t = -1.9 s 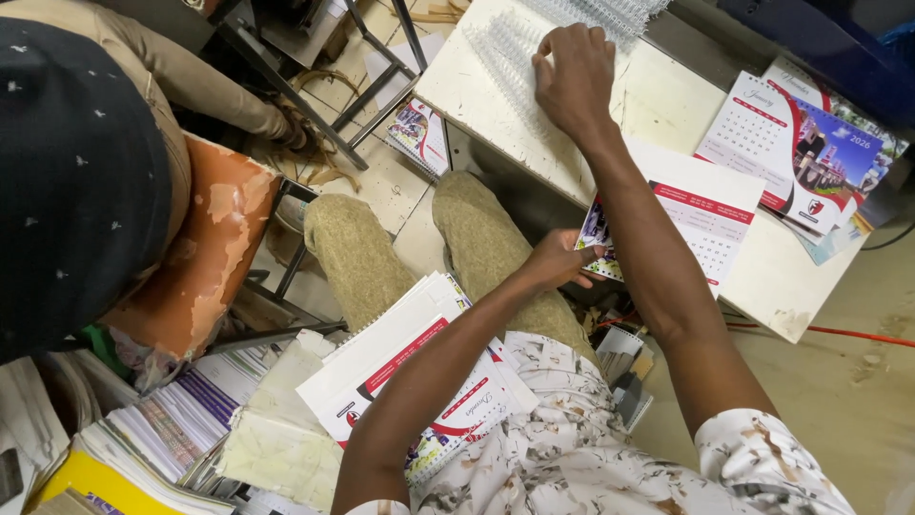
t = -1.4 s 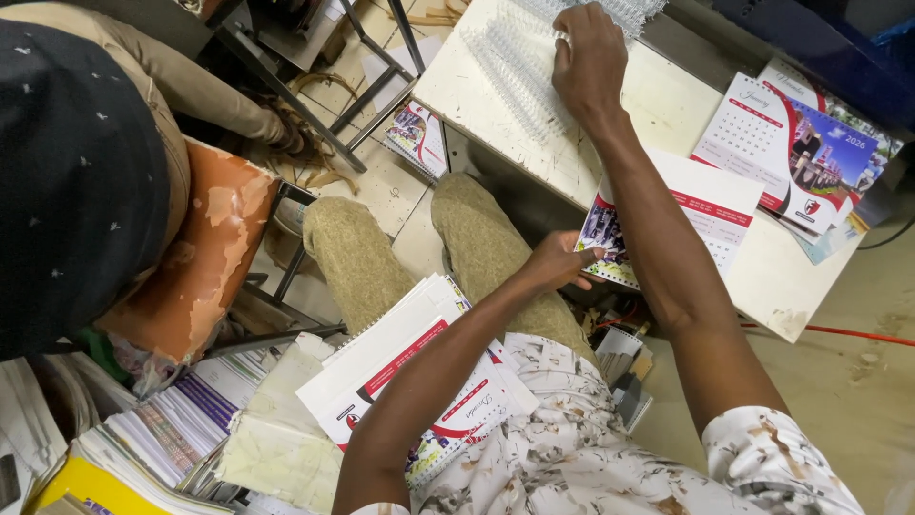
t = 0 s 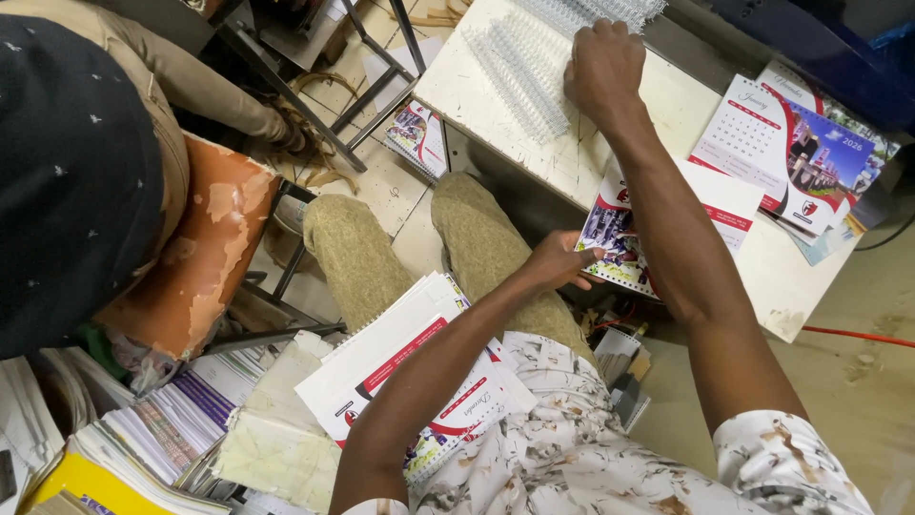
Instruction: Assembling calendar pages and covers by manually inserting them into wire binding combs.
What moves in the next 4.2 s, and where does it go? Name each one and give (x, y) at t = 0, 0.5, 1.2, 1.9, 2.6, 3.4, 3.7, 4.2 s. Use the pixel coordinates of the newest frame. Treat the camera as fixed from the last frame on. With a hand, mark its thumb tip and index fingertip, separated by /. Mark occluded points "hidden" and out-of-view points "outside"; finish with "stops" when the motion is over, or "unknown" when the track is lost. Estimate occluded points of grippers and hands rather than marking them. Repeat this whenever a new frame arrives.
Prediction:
desk calendar with white backing: (678, 229) (660, 213) (662, 205) stops
white wire binding comb: hidden (704, 92) (661, 283) (640, 294) (644, 272) stops
left hand: (606, 248)/(588, 233) (603, 244)/(606, 237) (607, 237)/(603, 245) (613, 247)/(607, 247) (607, 263)/(603, 237) (603, 254)/(593, 237) (604, 257)/(592, 232) (611, 262)/(596, 240)
right hand: (573, 58)/(583, 55) (693, 85)/(664, 87) (619, 265)/(605, 266) (609, 261)/(613, 261) (612, 269)/(614, 283) (614, 258)/(612, 280) (618, 262)/(611, 278) (625, 261)/(619, 276)

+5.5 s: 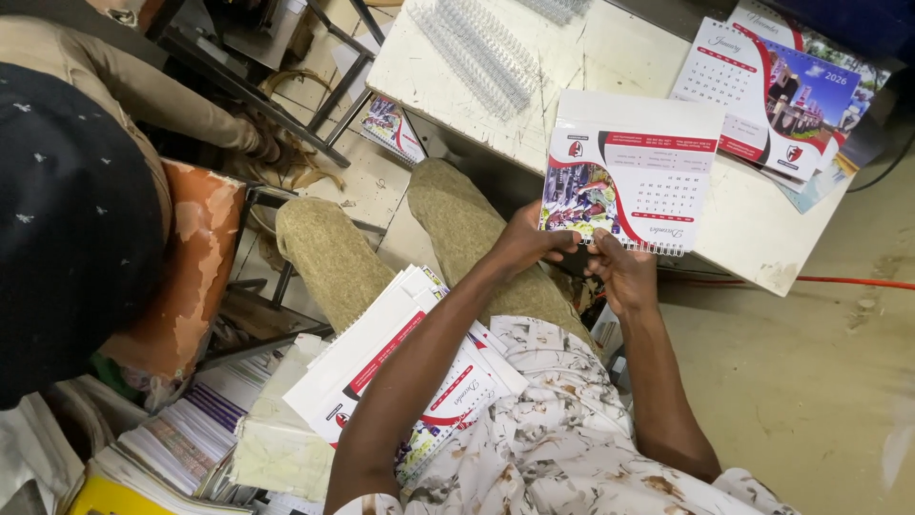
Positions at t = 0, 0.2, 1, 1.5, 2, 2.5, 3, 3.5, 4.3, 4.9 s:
desk calendar with white backing: (631, 172) (631, 174) (627, 174) (630, 176) (625, 170) (623, 171) (616, 171) (616, 170) (667, 199) (670, 216)
white wire binding comb: (615, 243) (610, 248) (609, 246) (609, 247) (610, 241) (609, 242) (603, 241) (611, 244) (614, 271) (610, 285)
left hand: (582, 234)/(567, 219) (578, 228)/(564, 219) (571, 225)/(559, 215) (572, 226)/(560, 219) (577, 232)/(556, 216) (574, 231)/(554, 212) (570, 229)/(551, 213) (571, 225)/(552, 218) (585, 250)/(573, 235) (591, 255)/(588, 222)
right hand: (598, 234)/(595, 248) (618, 236)/(612, 248) (667, 251)/(661, 257) (666, 249)/(655, 266) (680, 231)/(656, 274) (637, 243)/(627, 256) (650, 239)/(641, 260) (604, 230)/(593, 249) (675, 263)/(658, 261) (695, 271)/(680, 274)

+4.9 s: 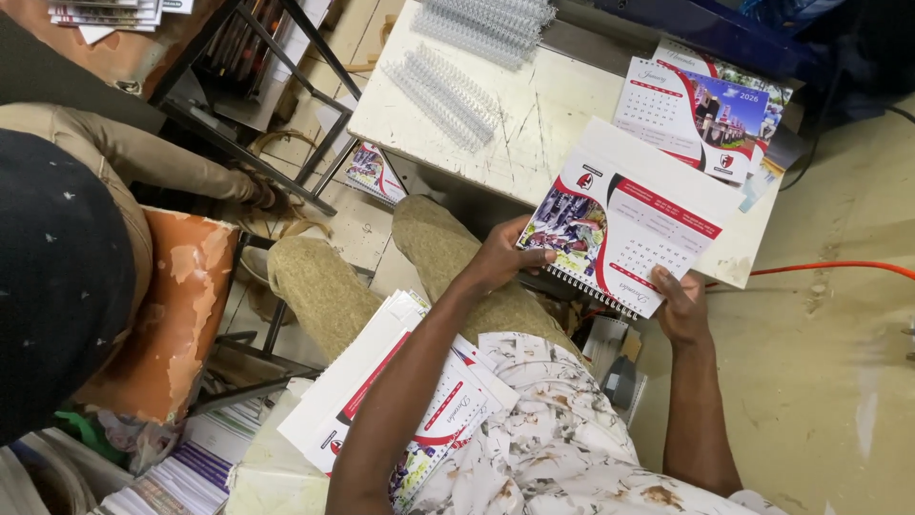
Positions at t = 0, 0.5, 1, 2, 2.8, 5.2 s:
desk calendar with white backing: (626, 220) (617, 228) (617, 244) (535, 221) (403, 413) (424, 398)
white wire binding comb: (583, 288) (577, 294) (584, 305) (432, 259) (338, 361) hidden
left hand: (559, 257)/(555, 230) (548, 235)/(545, 216) (553, 234)/(554, 234) (503, 178)/(495, 163) (444, 358)/(456, 335) (579, 158)/(601, 200)
right hand: (658, 271)/(647, 275) (650, 271)/(639, 283) (663, 276)/(653, 288) (667, 277)/(609, 233) (474, 406)/(481, 391) (878, 120)/(867, 137)

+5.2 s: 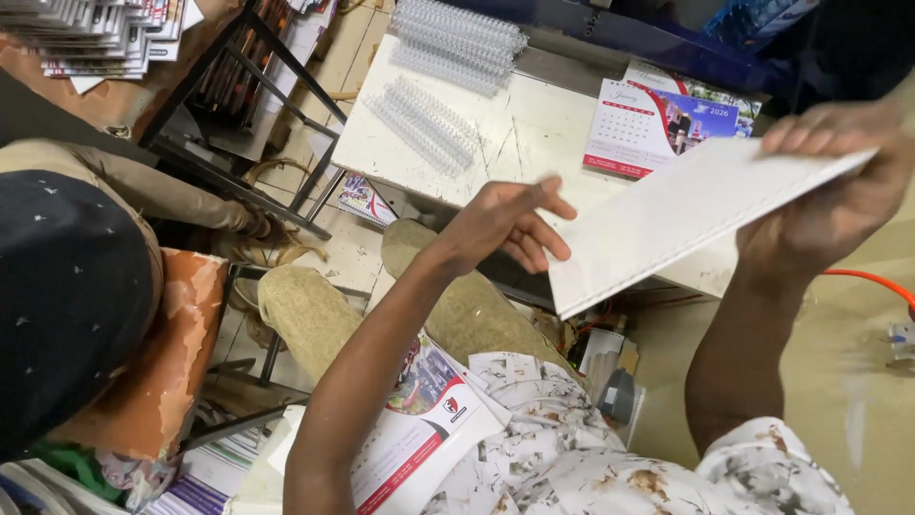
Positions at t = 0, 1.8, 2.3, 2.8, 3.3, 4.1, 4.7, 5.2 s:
set of loose calendar pages: (662, 129) (662, 129) (662, 129) (662, 129) (673, 126) (680, 127) (695, 112) (718, 82)
left hand: (544, 179)/(574, 217) (557, 191)/(562, 183) (571, 188)/(577, 186) (605, 200)/(612, 198) (613, 202)/(618, 204) (633, 179)/(638, 154) (653, 111)/(653, 124) (649, 63)/(682, 70)
right hand: (836, 130)/(829, 146) outside (648, 182)/(651, 149) (646, 180)/(660, 151) (690, 138)/(698, 131) (669, 166)/(680, 149) (669, 182)/(672, 189) (676, 180)/(685, 145)

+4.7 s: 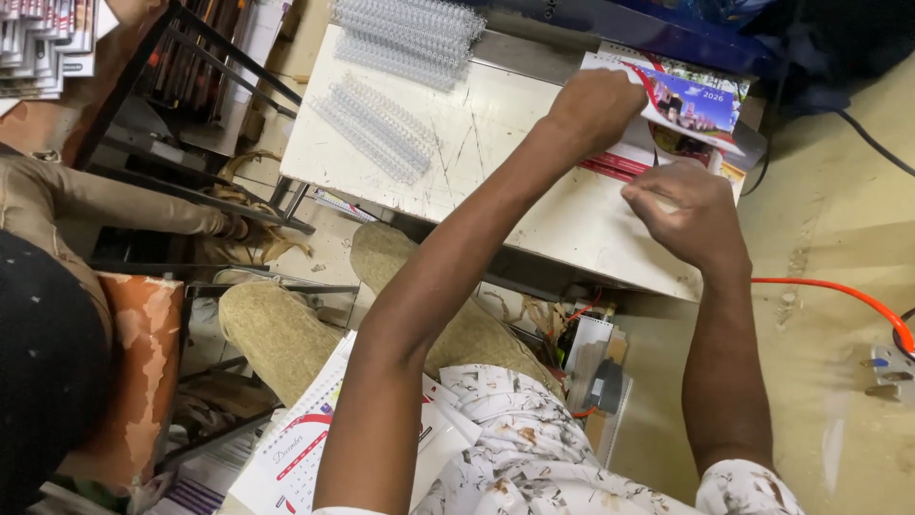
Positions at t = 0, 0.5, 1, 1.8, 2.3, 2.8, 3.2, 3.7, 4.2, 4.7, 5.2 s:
set of loose calendar pages: (661, 103) (685, 68) (682, 80) (680, 82) (691, 89) (697, 76) (689, 85) (615, 158) (624, 187) (577, 194) (503, 120)
left hand: (617, 102)/(618, 116) (604, 52)/(639, 59) (596, 64)/(624, 72) (598, 79)/(617, 79) (584, 76)/(617, 82) (617, 69)/(628, 65) (602, 75)/(640, 57) (533, 182)/(568, 157) (530, 188)/(538, 188) (526, 201)/(514, 195) (423, 171)/(403, 157)
right hand: (628, 188)/(632, 195) (643, 179)/(652, 139) (690, 127)/(681, 130) (698, 119)/(689, 116) (650, 177)/(659, 151) (664, 133)/(662, 138) (633, 182)/(643, 148) (682, 153)/(668, 131) (673, 207)/(690, 190) (614, 227)/(619, 207) outside

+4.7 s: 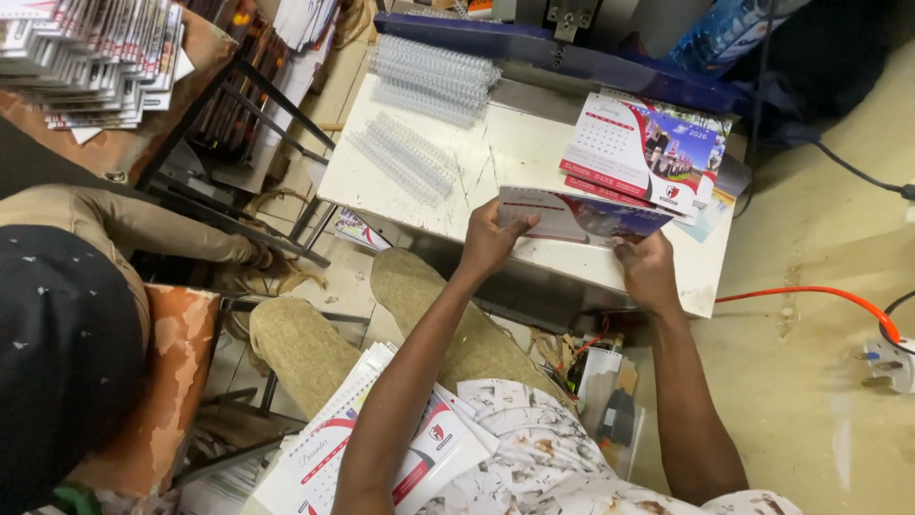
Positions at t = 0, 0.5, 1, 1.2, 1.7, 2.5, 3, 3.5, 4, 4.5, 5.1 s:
set of loose calendar pages: (586, 217) (527, 146) (283, 117) (516, 155) (579, 298) (608, 217) (606, 221) (587, 231) (553, 190) (543, 242) (525, 260)
white calendar backing board: hidden hidden hidden (583, 258) (579, 238) (618, 210) (614, 210) (599, 209) (549, 113) (538, 177) (527, 223)
left hand: (543, 219)/(532, 216) (465, 180)/(448, 170) (287, 169)/(268, 180) (409, 223)/(423, 194) (522, 292)/(541, 293) (547, 219)/(542, 183) (553, 222)/(547, 202) (540, 234)/(530, 219) (504, 200)/(490, 182) (501, 272)/(496, 267) (501, 292)/(504, 283)
right hand: (620, 246)/(624, 228) (864, 32)/(892, 18) unknown

